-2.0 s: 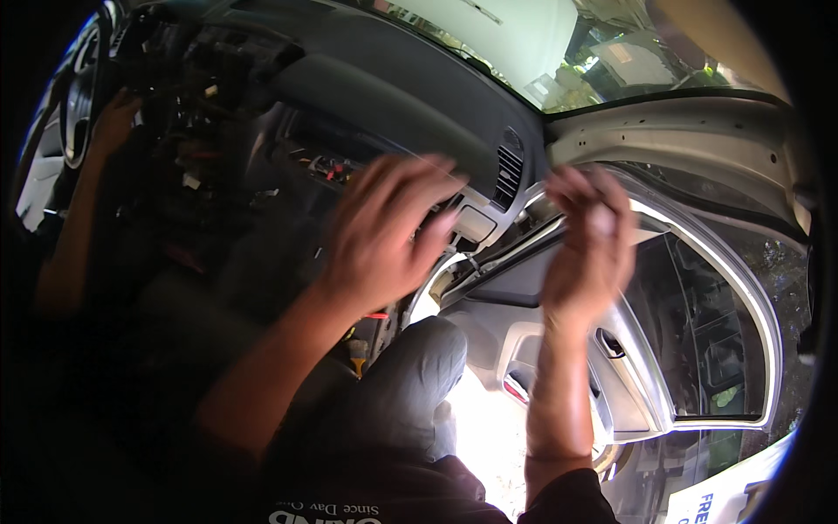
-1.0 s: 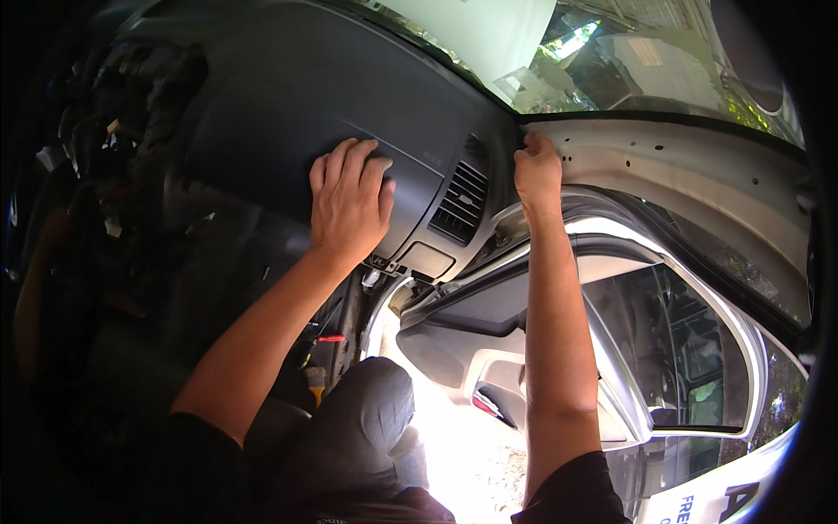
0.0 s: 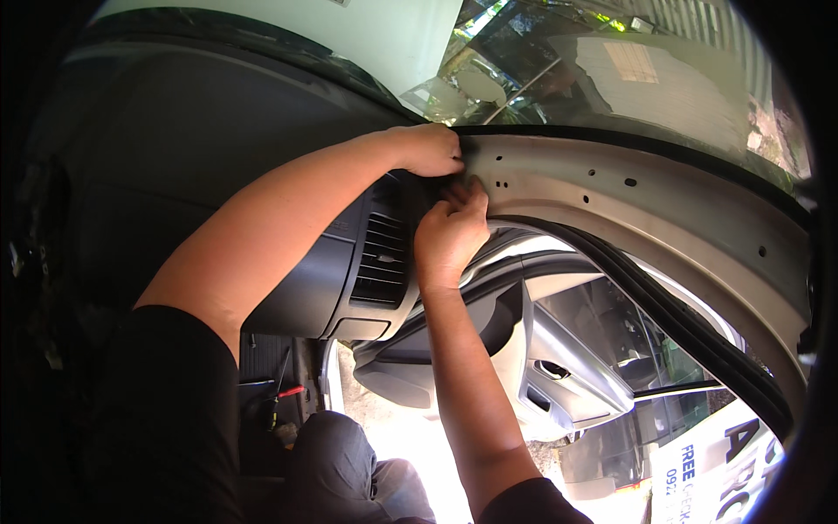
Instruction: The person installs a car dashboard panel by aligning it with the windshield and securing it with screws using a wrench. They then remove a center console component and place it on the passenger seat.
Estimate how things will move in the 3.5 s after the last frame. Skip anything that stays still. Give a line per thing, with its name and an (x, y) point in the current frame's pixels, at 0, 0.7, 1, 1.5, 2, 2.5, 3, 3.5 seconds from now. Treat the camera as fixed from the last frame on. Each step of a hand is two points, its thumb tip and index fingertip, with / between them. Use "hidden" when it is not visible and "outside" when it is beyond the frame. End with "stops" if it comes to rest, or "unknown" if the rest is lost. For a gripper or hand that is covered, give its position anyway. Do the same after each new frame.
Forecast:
black trim strip: (458, 177) (445, 182) (435, 154) (422, 139) (393, 116) (399, 119) (377, 110) (385, 112)
left hand: (457, 171)/(440, 167) (461, 175)/(444, 165) (431, 169)/(438, 145) (406, 146)/(403, 126) (377, 126)/(369, 104) (381, 117)/(370, 110) (347, 92)/(344, 84) (356, 96)/(354, 91)
right hand: (454, 205)/(470, 178) (432, 187)/(441, 193) (436, 181)/(445, 179) (424, 154)/(434, 150) (406, 139)/(415, 136) (409, 131)/(411, 131) (407, 121)/(408, 123) (425, 124)/(425, 129)

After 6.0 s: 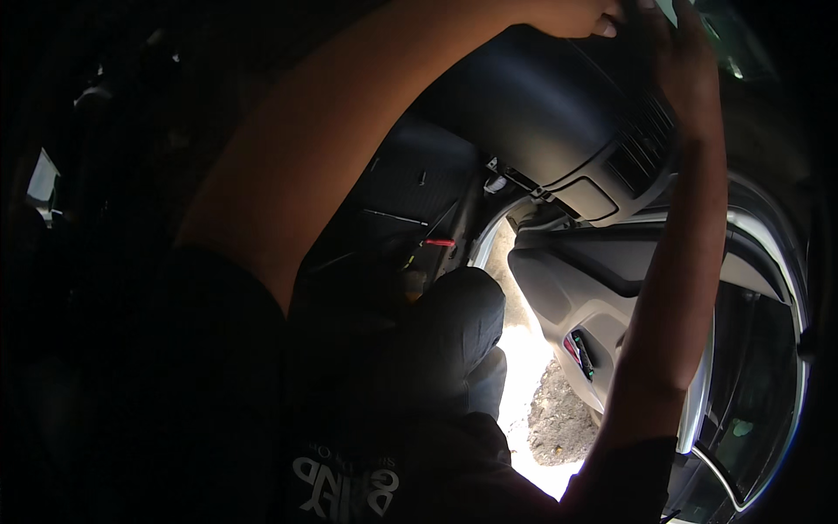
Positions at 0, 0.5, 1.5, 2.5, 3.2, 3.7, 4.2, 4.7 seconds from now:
chrome socket extension bar: (395, 217) (395, 217) (387, 211) (574, 270) (560, 217) (633, 127) (632, 75) (621, 75)
left hand: (609, 28)/(609, 12) (360, 220)/(356, 218) (369, 213)/(363, 207) (324, 245)/(319, 241) (323, 285)/(319, 285) (323, 272)/(320, 272) (328, 265)/(324, 264) (347, 249)/(343, 250)
right hand: (639, 1)/outside outside (620, 8)/outside (583, 279)/(582, 285) (572, 238)/(543, 240) (657, 133)/(612, 122) (648, 60)/(615, 53) (633, 60)/(602, 56)

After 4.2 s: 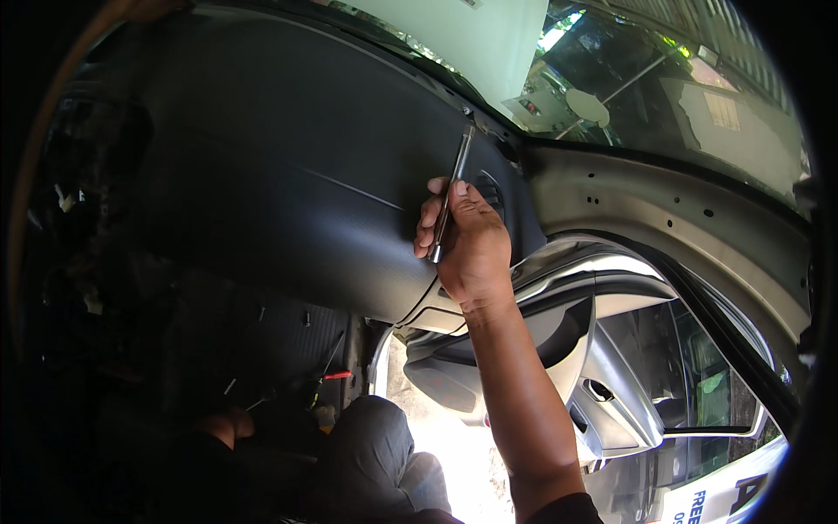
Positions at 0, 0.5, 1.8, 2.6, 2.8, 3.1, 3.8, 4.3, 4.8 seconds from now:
chrome socket extension bar: (453, 194) (443, 199) (283, 353) (299, 362) (264, 394) (263, 404) (277, 402) (347, 328) (413, 328)
metal ratchet wrench: (257, 403) (257, 403) (257, 403) hidden hidden hidden hidden (430, 353) (471, 350)
left hand: (243, 413)/(240, 413) (257, 397)/(253, 398) (253, 295)/(274, 304) (300, 374)/(292, 372) (254, 398)/(252, 395) (255, 412)/(250, 408) (277, 416)/(274, 422) (338, 356)/(335, 350) (391, 334)/(369, 314)
right hand: (461, 179)/(431, 184) (446, 186)/(420, 191) (319, 376)/(320, 367) (327, 383)/(327, 358) (373, 402)/(372, 376) (370, 405)/(370, 383) (304, 379)/(312, 364) (461, 331)/(418, 316) (530, 329)/(473, 305)

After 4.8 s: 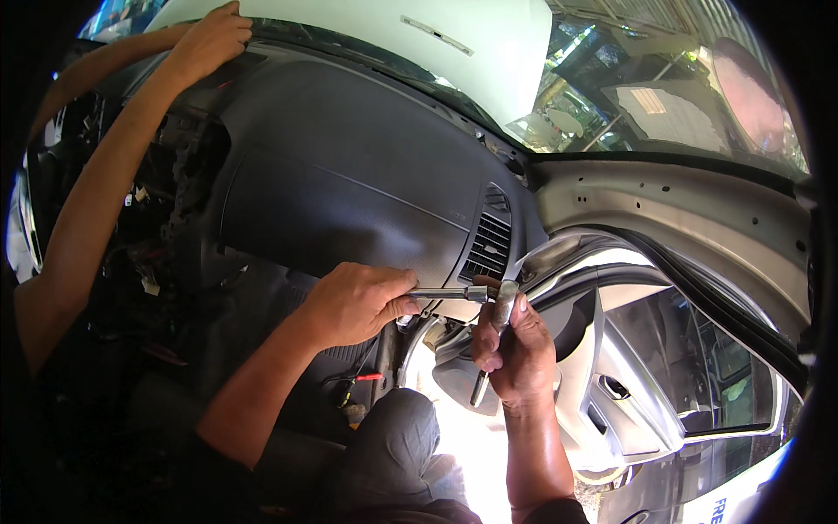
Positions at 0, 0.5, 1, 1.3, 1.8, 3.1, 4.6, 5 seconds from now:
chrome socket extension bar: (432, 293) (469, 303) (509, 160) (499, 146) (496, 145) hidden (522, 149) (517, 154)
metal ratchet wrench: (491, 343) (499, 385) (509, 215) (495, 178) (489, 172) (496, 186) hidden hidden
left hand: (417, 304)/(399, 290) (447, 303)/(440, 277) (483, 234)/(461, 250) (478, 193)/(453, 206) (477, 187)/(461, 202) (507, 206)/(501, 217) (514, 164)/(507, 148) (513, 166)/(506, 144)
right hand: (524, 294)/(480, 281) (550, 320)/(496, 294) (538, 167)/(531, 167) (524, 147)/(520, 153) (521, 141)/(515, 152) (479, 144)/(479, 149) (332, 380)/(326, 376) (328, 365)/(320, 355)

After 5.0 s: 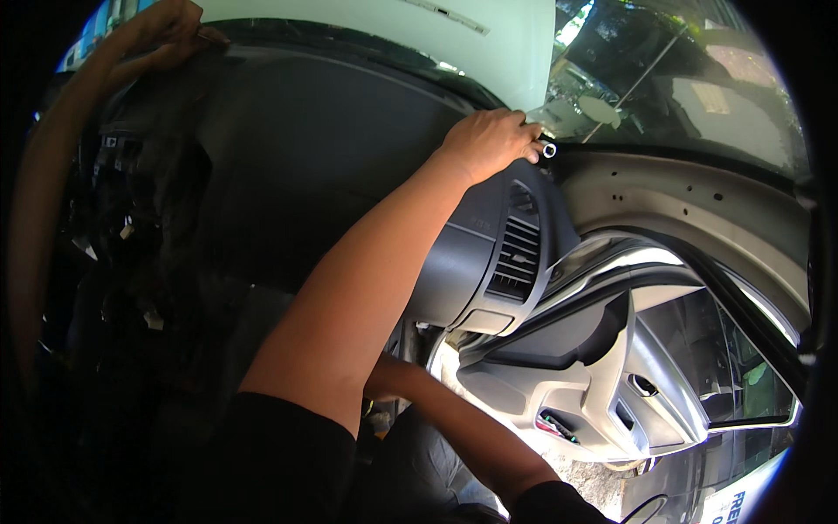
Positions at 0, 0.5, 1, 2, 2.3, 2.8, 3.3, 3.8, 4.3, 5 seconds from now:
chrome socket extension bar: (540, 145) hidden hidden hidden hidden (517, 133) (518, 137) (510, 134) stops
left hand: (536, 159)/(526, 135) (527, 139)/(519, 137) (532, 142)/(532, 138) (535, 147)/(530, 144) (530, 138)/(523, 138) (480, 121)/(493, 113) (485, 120)/(485, 119) stops
right hand: (349, 384)/(339, 373) (540, 142)/(541, 144) (541, 144)/(542, 137) (551, 145)/(556, 146) (538, 137)/(534, 130) (541, 147)/(552, 147) (540, 153)/(543, 151) (539, 150)/(536, 151) stops

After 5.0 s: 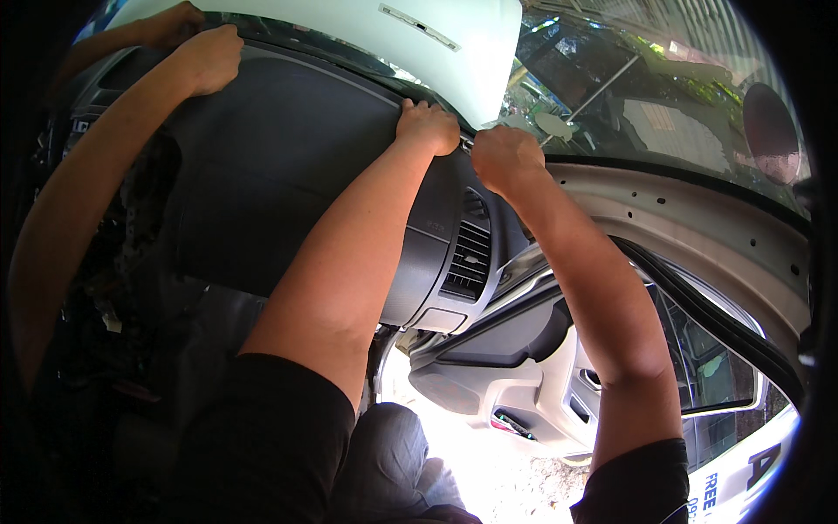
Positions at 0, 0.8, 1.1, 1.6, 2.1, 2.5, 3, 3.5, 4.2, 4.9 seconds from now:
chrome socket extension bar: (466, 140) (466, 140) (468, 138) (465, 144) (466, 141) (465, 144) (471, 143) (378, 249) (292, 397) (291, 382)
left hand: (446, 127)/(444, 123) (444, 126)/(444, 119) (444, 125)/(444, 120) (441, 128)/(441, 123) (441, 128)/(441, 123) (441, 128)/(439, 122) (439, 123)/(442, 123) (333, 193)/(333, 202) (261, 401)/(256, 399) (179, 374)/(186, 369)
right hand: (490, 157)/(490, 158) (492, 156)/(492, 161) (495, 150)/(494, 152) (489, 162)/(492, 164) (491, 157)/(490, 156) (494, 161)/(491, 167) (501, 165)/(499, 163) (422, 297)/(431, 286) (310, 397)/(298, 391) (536, 230)/(544, 213)

